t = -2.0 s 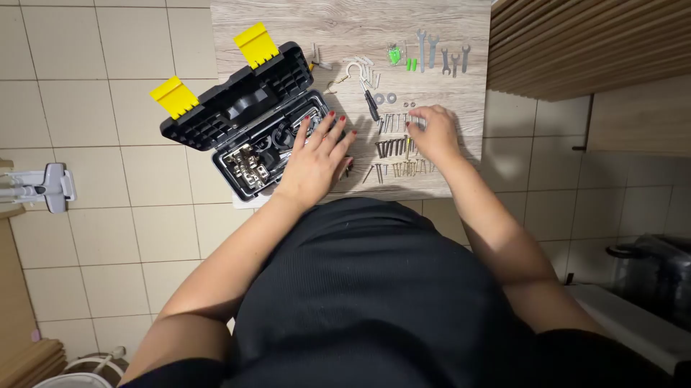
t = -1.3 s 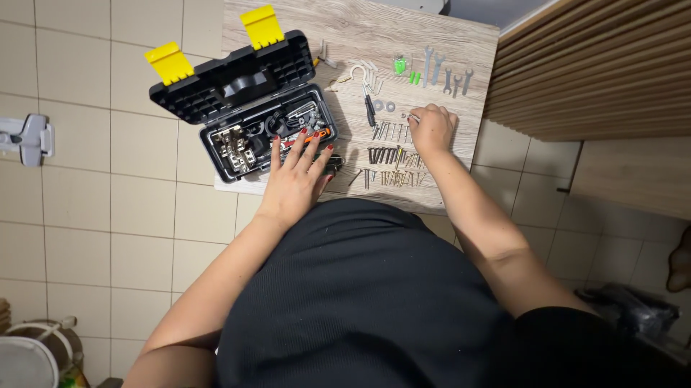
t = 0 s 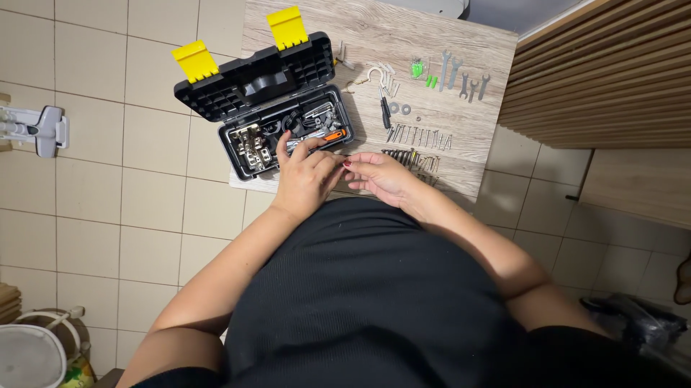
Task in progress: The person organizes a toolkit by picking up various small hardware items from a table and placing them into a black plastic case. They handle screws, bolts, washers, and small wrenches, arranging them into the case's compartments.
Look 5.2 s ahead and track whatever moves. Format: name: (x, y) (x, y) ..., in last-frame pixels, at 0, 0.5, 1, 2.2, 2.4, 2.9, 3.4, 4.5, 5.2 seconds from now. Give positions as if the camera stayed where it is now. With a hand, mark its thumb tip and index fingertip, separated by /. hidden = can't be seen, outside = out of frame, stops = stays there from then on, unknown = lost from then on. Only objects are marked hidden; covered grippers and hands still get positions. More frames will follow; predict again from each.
small metal nut: (419, 119) (419, 119) (419, 119) (419, 119) (419, 119) (412, 118) hidden (347, 165) hidden
left hand: (341, 170)/(341, 160) (310, 122)/(316, 118) (311, 118)/(312, 115) (333, 165)/(334, 137) (332, 175)/(333, 147) (325, 181)/(323, 159) (325, 182)/(324, 161) (340, 172)/(338, 165) (324, 123)/(327, 121)
right hand: (351, 165)/(345, 163) (359, 173)/(351, 165) (358, 179)/(355, 172) (417, 131)/(421, 121) (413, 128)/(415, 119) (413, 123)/(414, 118) (413, 120)/(414, 117) (355, 166)/(347, 163) (385, 182)/(387, 167)

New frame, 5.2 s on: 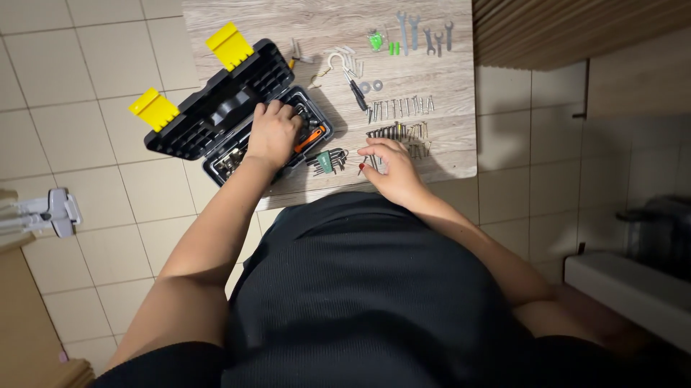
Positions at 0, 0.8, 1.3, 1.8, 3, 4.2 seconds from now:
white plastic wall plug: (362, 68) (362, 68) (362, 68) (362, 68) (362, 77) (374, 75)
left hand: (290, 130)/(293, 127) (294, 128)/(297, 126) (303, 125)/(305, 110) (324, 164)/(320, 134) (301, 187)/(289, 162) (299, 187)/(288, 162)
right hand: (364, 169)/(362, 154) (362, 174)/(361, 159) (363, 170)/(362, 154) (363, 145)/(359, 128) (352, 85)/(351, 73) (360, 82)/(361, 73)

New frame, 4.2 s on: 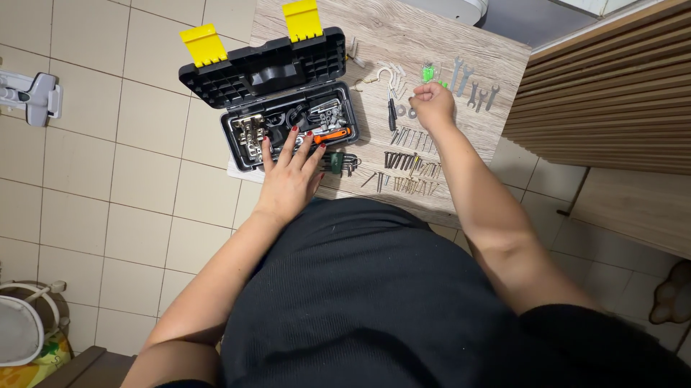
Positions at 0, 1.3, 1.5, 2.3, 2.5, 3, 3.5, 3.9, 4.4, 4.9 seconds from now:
white plastic wall plug: hidden hidden hidden hidden hidden hidden hidden (413, 81) (407, 85) (346, 131)
left hand: (320, 176)/(321, 148) (304, 130)/(309, 127) (313, 132)/(312, 128) (318, 138)/(318, 127) (332, 141)/(338, 125) (335, 160)/(341, 140) (327, 162)/(329, 142) (326, 164)/(326, 144) (322, 163)/(324, 144) (334, 146)/(333, 127)
right hand: (410, 100)/(415, 92) (357, 168)/(352, 157) (357, 176)/(353, 167) (359, 168)/(358, 159) (384, 140)/(385, 131) (411, 98)/(421, 91) (408, 92)/(416, 86) (405, 89)/(414, 74) (406, 89)/(412, 82) (353, 134)/(350, 126)

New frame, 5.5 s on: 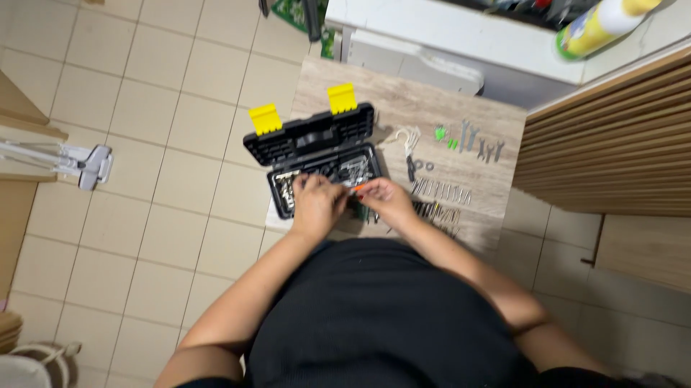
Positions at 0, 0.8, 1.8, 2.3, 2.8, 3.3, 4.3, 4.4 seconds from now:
white plastic wall plug: hidden (392, 218) (409, 195) (426, 151) (421, 140) (420, 147) (371, 212) (369, 212)
left hand: (345, 198)/(344, 193) (337, 190)/(334, 188) (350, 187)/(352, 173) (364, 203)/(369, 187) (369, 217)/(372, 207) (366, 223)/(370, 212) (367, 218)/(365, 212) (365, 217)/(363, 212)
right hand: (364, 198)/(364, 190) (387, 224)/(388, 214) (404, 200)/(404, 191) (422, 154)/(427, 143) (419, 148)/(422, 138) (417, 150)/(424, 144) (371, 215)/(374, 209) (369, 216)/(372, 209)

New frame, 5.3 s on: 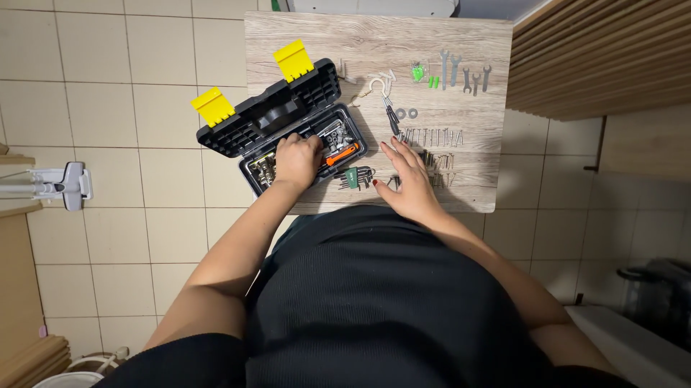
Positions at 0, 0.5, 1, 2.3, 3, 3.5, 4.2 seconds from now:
white plastic wall plug: hidden hidden hidden (392, 73) (364, 159) (354, 170) hidden
left hand: (321, 154)/(317, 150) (322, 156)/(319, 149) (339, 152)/(337, 143) (338, 199)/(329, 174) (354, 170)/(350, 151) (348, 178)/(346, 168) (315, 158)/(313, 149)
right hand: (378, 184)/(382, 144) (377, 184)/(383, 145) (393, 158)/(399, 123) (397, 76)/(392, 71) (365, 165)/(366, 158) (366, 178)/(363, 164) (378, 192)/(381, 162)

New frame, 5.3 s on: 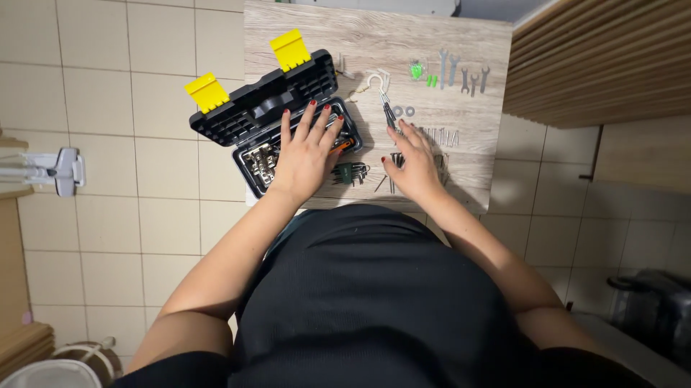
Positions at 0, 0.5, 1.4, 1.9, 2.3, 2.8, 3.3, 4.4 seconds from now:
white plastic wall plug: hidden hidden (398, 81) (364, 140) (365, 156) (359, 167) hidden hidden
left hand: (338, 153)/(340, 119) (322, 177)/(309, 145) (323, 199)/(310, 170) (345, 173)/(336, 148) (368, 166)/(361, 155) (364, 174)/(359, 164) (319, 148)/(316, 147) (315, 146)/(316, 142)
right hand: (386, 160)/(389, 128) (393, 102)/(393, 81) (395, 86)/(396, 81) (370, 146)/(361, 141) (372, 155)/(358, 159) (368, 166)/(357, 167) (359, 173)/(354, 159) (374, 185)/(372, 166)

